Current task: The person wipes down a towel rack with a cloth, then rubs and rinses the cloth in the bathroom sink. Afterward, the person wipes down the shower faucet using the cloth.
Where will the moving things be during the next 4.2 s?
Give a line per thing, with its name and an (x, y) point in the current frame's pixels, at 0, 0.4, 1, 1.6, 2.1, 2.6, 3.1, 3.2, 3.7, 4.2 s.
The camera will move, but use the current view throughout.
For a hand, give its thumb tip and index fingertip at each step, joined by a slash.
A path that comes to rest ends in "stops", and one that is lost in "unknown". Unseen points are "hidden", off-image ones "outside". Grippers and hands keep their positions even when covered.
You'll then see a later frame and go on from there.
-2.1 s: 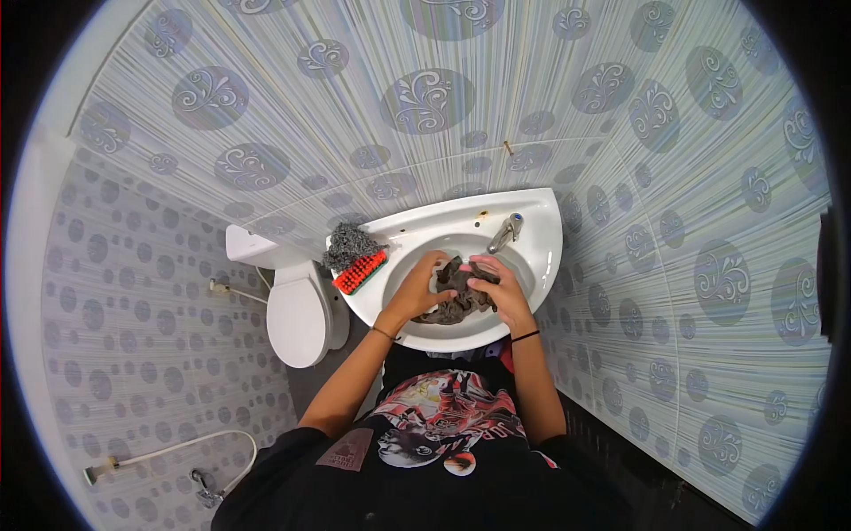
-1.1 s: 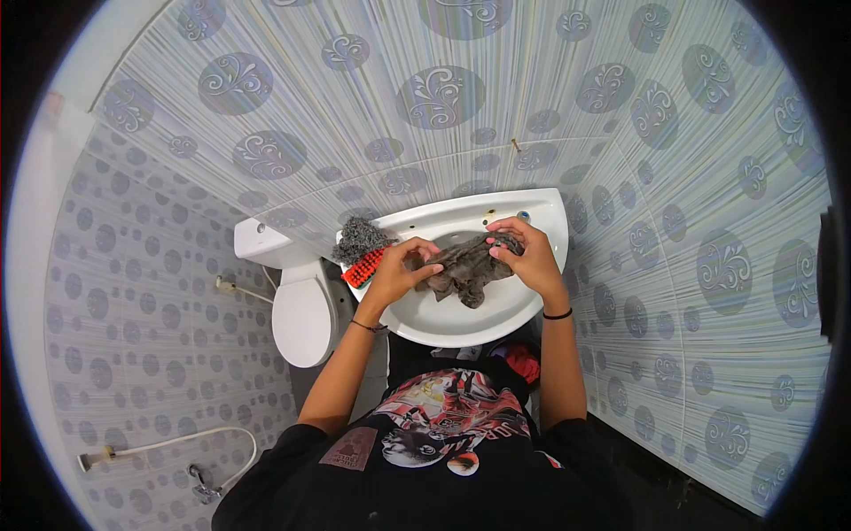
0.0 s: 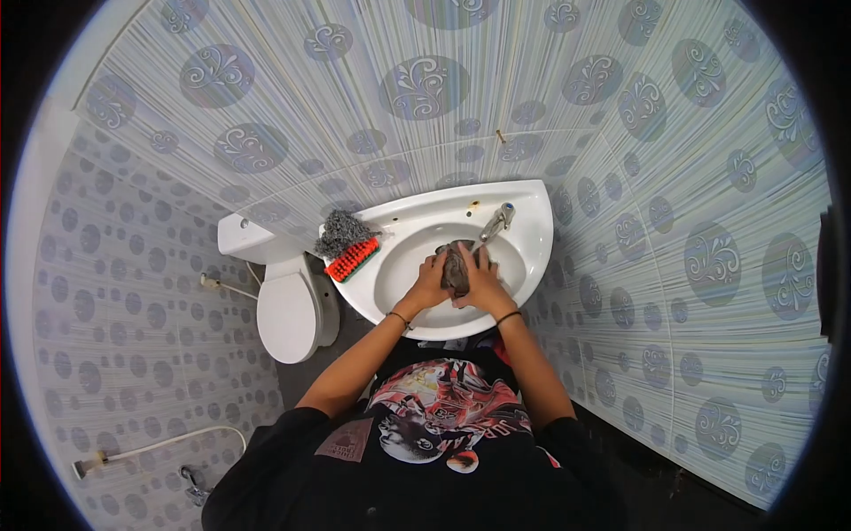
gray-brown cloth: (455, 268) (456, 255) (471, 260) (468, 253) (466, 257) (463, 260) (451, 263) (452, 267) (450, 276) (449, 263)
left hand: (454, 293)/(447, 250) (461, 276)/(447, 238) (469, 275)/(466, 247) (469, 276)/(469, 244) (466, 270)/(473, 237) (461, 262)/(472, 239) (449, 276)/(443, 247) (446, 278)/(439, 253) (435, 273)/(427, 264) (420, 270)/(401, 244)
right hand: (459, 301)/(464, 245) (460, 258)/(453, 255) (484, 242)/(480, 239) (481, 235)/(465, 229) (474, 221)/(459, 228) (472, 223)/(467, 224) (460, 252)/(466, 241) (456, 262)/(469, 240) (466, 273)/(469, 255) (500, 234)/(497, 228)

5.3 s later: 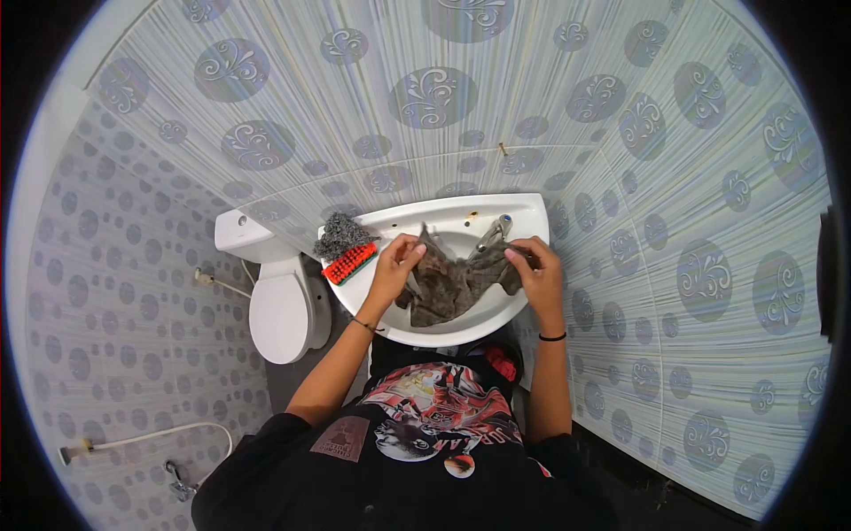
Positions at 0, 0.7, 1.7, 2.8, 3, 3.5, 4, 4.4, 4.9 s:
gray-brown cloth: (455, 281) (441, 245) (456, 257) (441, 231) (445, 235) (446, 230) (440, 253) (463, 193) (457, 184)
left hand: (422, 249)/(419, 248) (312, 209)/(315, 195) (437, 253)/(437, 224) (390, 185)/(380, 181) (399, 190)/(389, 180) (421, 209)/(409, 190) (440, 237)/(449, 213) (456, 265)/(413, 182) (480, 282)/(473, 253)
right hand: (509, 255)/(514, 251) (561, 213)/(551, 212) (481, 236)/(456, 216) (517, 193)/(500, 173) (516, 188)/(500, 165) (496, 197)/(494, 178) (447, 213)/(438, 184) (495, 91)/(466, 76) (481, 78)/(462, 81)

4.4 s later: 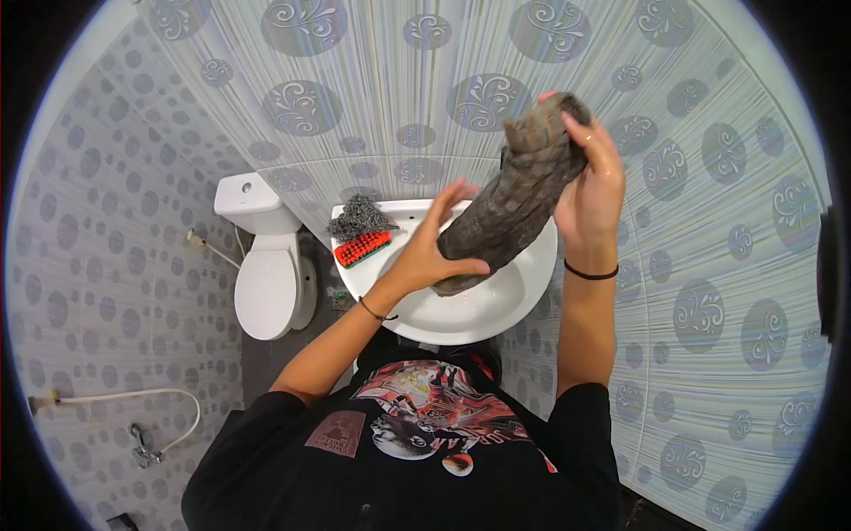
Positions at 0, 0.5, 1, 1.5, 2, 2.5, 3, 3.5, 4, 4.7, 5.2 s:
gray-brown cloth: (516, 199) (498, 189) (489, 198) (458, 268) (451, 278) (441, 274) (472, 271) (473, 262) (466, 261) (468, 263) (473, 257)
left hand: (487, 266)/(458, 179) (494, 287)/(490, 258) (476, 283)/(468, 276) (419, 255)/(464, 263) (449, 269)/(462, 269) (454, 295)/(458, 269) (455, 271)/(466, 255) (460, 279)/(471, 244) (467, 261)/(466, 243) (466, 288)/(467, 241) (469, 286)/(471, 265)
right hand: (575, 116)/(550, 95) (552, 99)/(535, 96) (549, 119)/(538, 126) (487, 231)/(478, 230) (467, 266)/(468, 258) (460, 267)/(466, 262) (491, 266)/(480, 270) (480, 263)/(480, 253) (477, 261)/(477, 251) (471, 257)/(464, 254) (470, 242)/(476, 245)

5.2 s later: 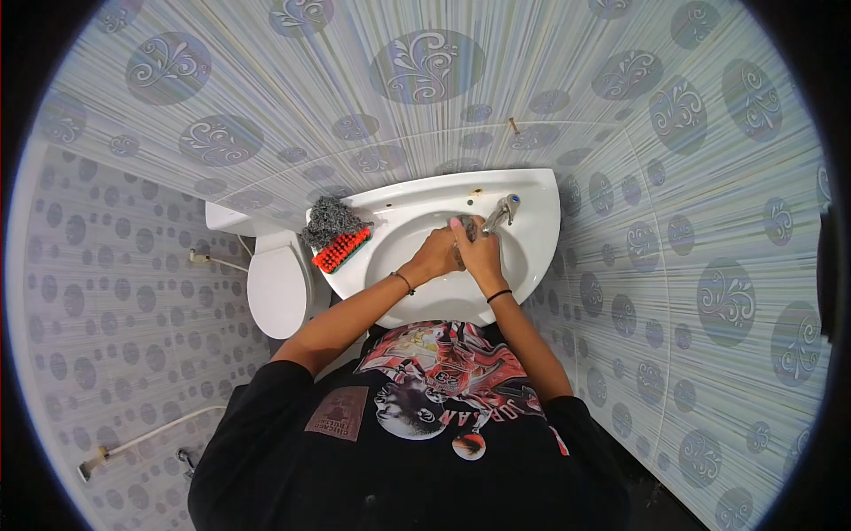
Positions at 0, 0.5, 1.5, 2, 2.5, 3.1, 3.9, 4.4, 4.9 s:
gray-brown cloth: (464, 235) (459, 241) (456, 262) (445, 263) (446, 265) (454, 266) (458, 252) (459, 246) (447, 253)
left hand: (466, 266)/(465, 242) (471, 264)/(467, 238) (427, 299)/(425, 266) (484, 414)/(471, 406) (462, 438)/(448, 424) (444, 308)/(437, 245) (456, 260)/(454, 247) (459, 264)/(460, 243) (444, 274)/(440, 267)
right hand: (456, 222)/(465, 221) (468, 221)/(471, 225) (462, 248)/(472, 241) (461, 251)/(473, 243) (461, 253)/(471, 246) (455, 249)/(459, 250) (468, 231)/(467, 240) (461, 228)/(471, 231) (453, 232)/(456, 238)

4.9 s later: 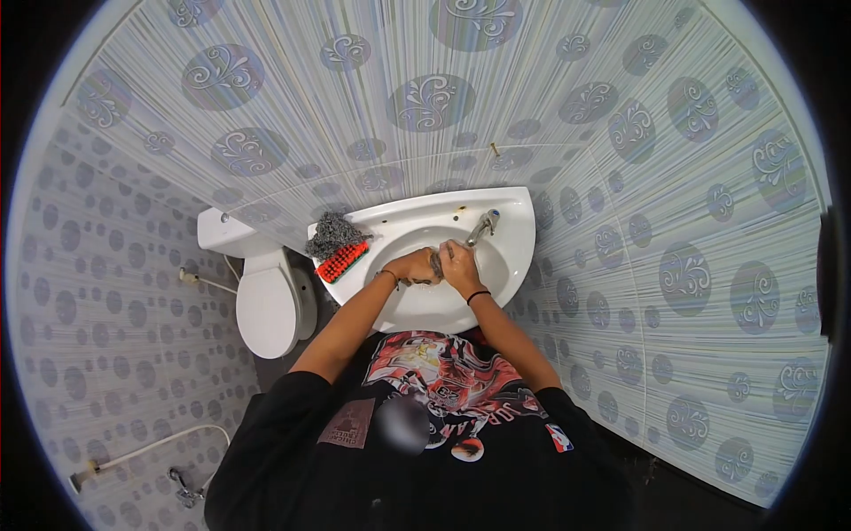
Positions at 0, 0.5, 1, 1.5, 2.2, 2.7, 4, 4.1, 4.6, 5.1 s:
gray-brown cloth: (436, 264) (450, 260) (437, 274) (453, 284) (437, 260) (447, 261) (448, 269) (450, 273) (441, 265) (449, 253)
left hand: (434, 283)/(429, 278) (443, 264)/(436, 254) (431, 236)/(433, 244) (462, 243)/(462, 256) (450, 297)/(429, 261) (453, 295)/(445, 287) (428, 274)/(432, 261) (428, 268)/(435, 256) (430, 257)/(436, 251) (441, 264)/(436, 256)
right hand: (442, 244)/(444, 250) (471, 249)/(467, 252) (447, 261)/(443, 261) (434, 285)/(440, 276) (447, 247)/(431, 251) (446, 249)/(451, 239) (466, 248)/(449, 252) (467, 248)/(448, 255) (430, 280)/(432, 264) (445, 262)/(445, 241)

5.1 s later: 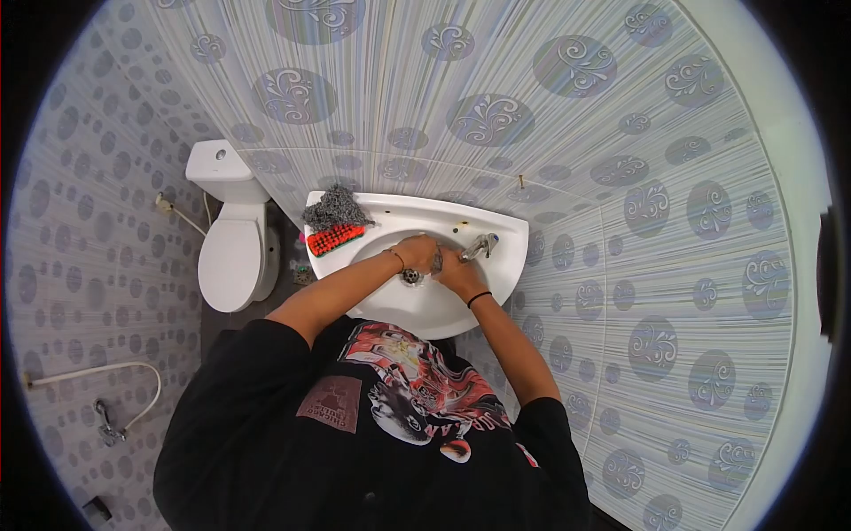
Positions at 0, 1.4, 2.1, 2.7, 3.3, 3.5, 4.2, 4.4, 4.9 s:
gray-brown cloth: (437, 262) (425, 258) (416, 280) (454, 252) (444, 259) (448, 262) (457, 261) (456, 262) (438, 258)
left hand: (425, 269)/(423, 260) (427, 277)/(420, 272) (415, 278)/(415, 261) (430, 249)/(426, 243) (424, 245)/(419, 247) (439, 250)/(430, 242) (449, 269)/(431, 265) (447, 263)/(438, 245) (430, 225)/(429, 214)
right hand: (432, 269)/(438, 249) (435, 278)/(449, 253) (432, 268)/(435, 260) (494, 247)/(488, 231) (484, 252)/(483, 246) (495, 242)/(486, 240) (479, 256)/(487, 226) (485, 253)/(497, 226) (473, 263)/(471, 243)

